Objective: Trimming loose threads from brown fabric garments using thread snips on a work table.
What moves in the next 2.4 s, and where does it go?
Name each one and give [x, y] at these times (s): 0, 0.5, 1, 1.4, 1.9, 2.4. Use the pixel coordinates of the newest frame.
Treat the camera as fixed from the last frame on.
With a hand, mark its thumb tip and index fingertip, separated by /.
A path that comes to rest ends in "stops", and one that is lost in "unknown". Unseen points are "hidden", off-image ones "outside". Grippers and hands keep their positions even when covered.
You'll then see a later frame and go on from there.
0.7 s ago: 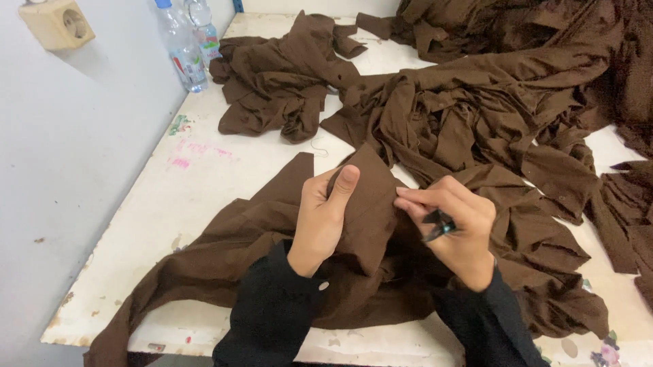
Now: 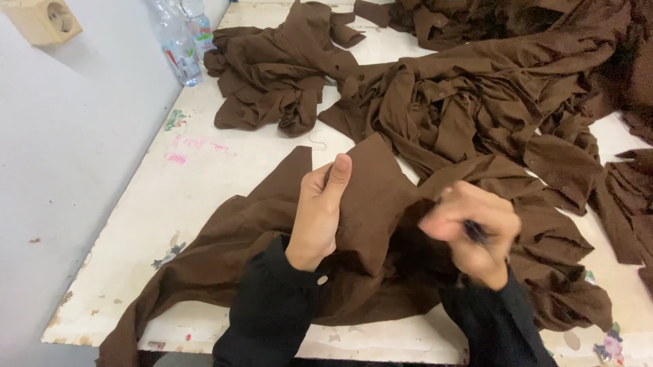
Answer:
black and teal thread snips: [475, 232] [476, 187] [480, 175] [426, 227] [439, 196] [413, 210]
left hand: [338, 157]/[353, 190] [372, 171]/[364, 203] [379, 183]/[361, 200] [362, 172]/[365, 190] [357, 159]/[361, 179] [364, 164]/[364, 185]
right hand: [438, 219]/[426, 229] [432, 168]/[432, 143] [438, 158]/[445, 145] [377, 213]/[385, 192] [422, 209]/[414, 170] [396, 208]/[395, 195]

